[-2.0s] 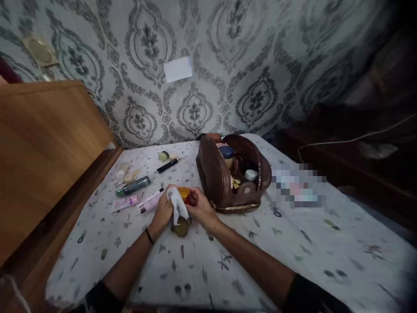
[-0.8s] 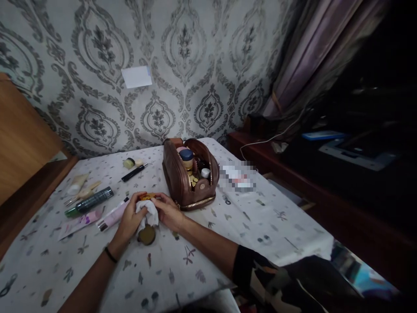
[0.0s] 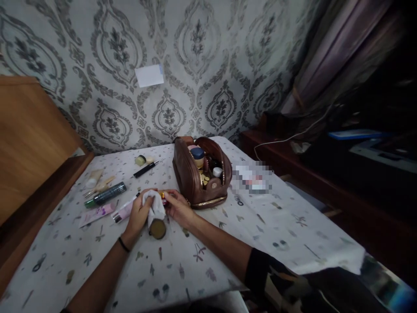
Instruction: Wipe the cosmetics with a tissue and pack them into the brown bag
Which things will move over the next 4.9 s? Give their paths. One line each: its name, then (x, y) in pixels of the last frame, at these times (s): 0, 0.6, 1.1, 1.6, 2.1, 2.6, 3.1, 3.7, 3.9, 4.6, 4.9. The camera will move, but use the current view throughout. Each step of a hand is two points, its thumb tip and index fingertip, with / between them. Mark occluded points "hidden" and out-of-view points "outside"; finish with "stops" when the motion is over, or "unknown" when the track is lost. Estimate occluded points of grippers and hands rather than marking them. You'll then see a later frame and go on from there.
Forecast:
white tissue: (154, 205) (161, 208) (156, 204) (163, 211) (161, 210) (157, 205) (162, 210) (156, 204) (159, 207) (156, 204) (160, 210)
left hand: (154, 195)/(157, 192) (160, 203)/(159, 190) (155, 195)/(157, 191) (161, 207)/(161, 189) (161, 202)/(161, 193) (153, 194)/(158, 195) (161, 203)/(160, 191) (154, 195)/(157, 194) (158, 198)/(159, 191) (154, 196)/(157, 193) (161, 203)/(161, 191)

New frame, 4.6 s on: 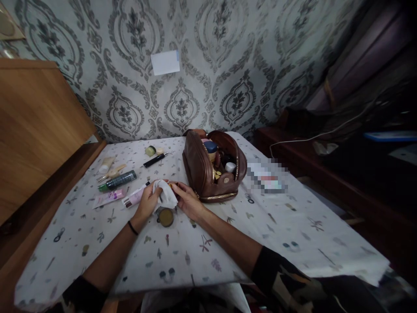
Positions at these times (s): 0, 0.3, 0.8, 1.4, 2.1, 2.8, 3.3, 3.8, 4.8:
left hand: (164, 185)/(167, 183) (171, 192)/(171, 181) (167, 188)/(169, 182) (167, 187)/(171, 185) (167, 187)/(171, 184) (167, 187)/(169, 185) (172, 196)/(172, 180) (167, 187)/(170, 183) (169, 191)/(170, 183)

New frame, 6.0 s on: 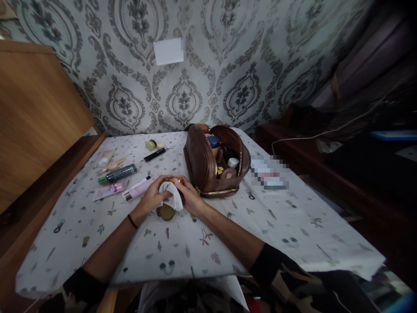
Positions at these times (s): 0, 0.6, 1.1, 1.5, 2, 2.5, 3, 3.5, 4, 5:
white tissue: (171, 196) (171, 196) (171, 195) (169, 191) (171, 193) (170, 195) (170, 195) (171, 194) (168, 192) (159, 182)
left hand: (169, 192)/(173, 178) (172, 192)/(172, 178) (169, 193)/(172, 179) (168, 184)/(170, 179) (171, 191)/(174, 180) (171, 194)/(172, 179) (169, 194)/(170, 179) (169, 190)/(170, 177) (166, 183)/(169, 179) (164, 181)/(165, 174)
right hand: (174, 179)/(172, 179) (172, 182)/(171, 176) (172, 182)/(173, 179) (173, 180)/(172, 179) (173, 182)/(172, 177) (171, 183)/(169, 178) (168, 187)/(170, 178) (171, 184)/(171, 179) (172, 183)/(170, 180) (174, 182)/(170, 183)

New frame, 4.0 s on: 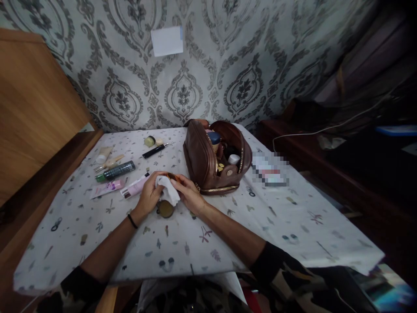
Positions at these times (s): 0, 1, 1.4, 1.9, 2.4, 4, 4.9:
white tissue: (167, 190) (158, 179) (163, 186) (167, 185) (167, 189) (155, 198) (163, 194)
red jar with gold lid: (171, 178) (167, 182) (169, 180) (171, 176) (169, 177) (169, 177) (221, 139)
left hand: (165, 180)/(168, 176) (163, 178)/(164, 171) (169, 182)/(170, 172) (167, 184)/(170, 175) (169, 183)/(168, 171) (169, 184)/(165, 197) (170, 176)/(167, 194)
right hand: (171, 181)/(170, 178) (174, 179)/(169, 180) (175, 179)/(175, 178) (178, 174)/(174, 175) (174, 179)/(175, 177) (170, 189)/(173, 167) (231, 136)/(227, 136)

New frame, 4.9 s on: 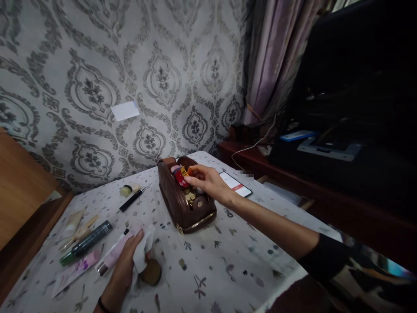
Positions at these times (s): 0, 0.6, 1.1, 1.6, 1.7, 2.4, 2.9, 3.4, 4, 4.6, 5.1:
white tissue: (142, 252) (144, 251) (145, 250) (144, 249) (145, 250) (95, 227) (101, 227) (115, 233) (127, 238) (125, 241) (125, 241)
red jar with gold lid: (182, 177) (185, 180) (184, 184) stops
dark green cosmetic bottle: (87, 243) (87, 243) (87, 243) (87, 243) (87, 243) (87, 243) (63, 259) (123, 224) (140, 231) (143, 236) (143, 235)
right hand: (183, 178)/(184, 175) (183, 185)/(190, 178) (184, 189)/(187, 180) (185, 186)/(188, 180) (183, 178)/(186, 176) (139, 240)/(153, 253) (144, 243)/(155, 257) (141, 247)/(141, 235) (142, 246)/(146, 242) (145, 250)/(145, 232) (146, 247)/(146, 231)

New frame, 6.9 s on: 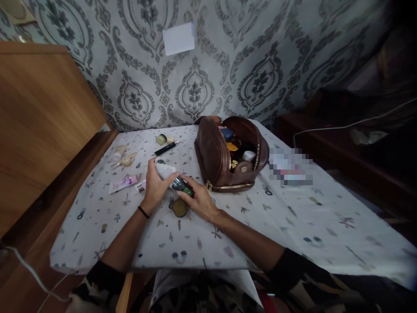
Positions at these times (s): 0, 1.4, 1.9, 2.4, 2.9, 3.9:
white tissue: (165, 171) (164, 171) (156, 173) (170, 166) (156, 169) (160, 171)
left hand: (175, 171)/(161, 160) (175, 171)/(162, 156) (157, 161)/(160, 161) (176, 172)/(173, 156) (157, 159)/(156, 167) (164, 162)/(160, 164)
right hand: (178, 192)/(177, 176) (181, 183)/(177, 178) (178, 188)/(179, 181) (184, 178)/(182, 181) (176, 191)/(176, 183) (176, 188)/(178, 188)

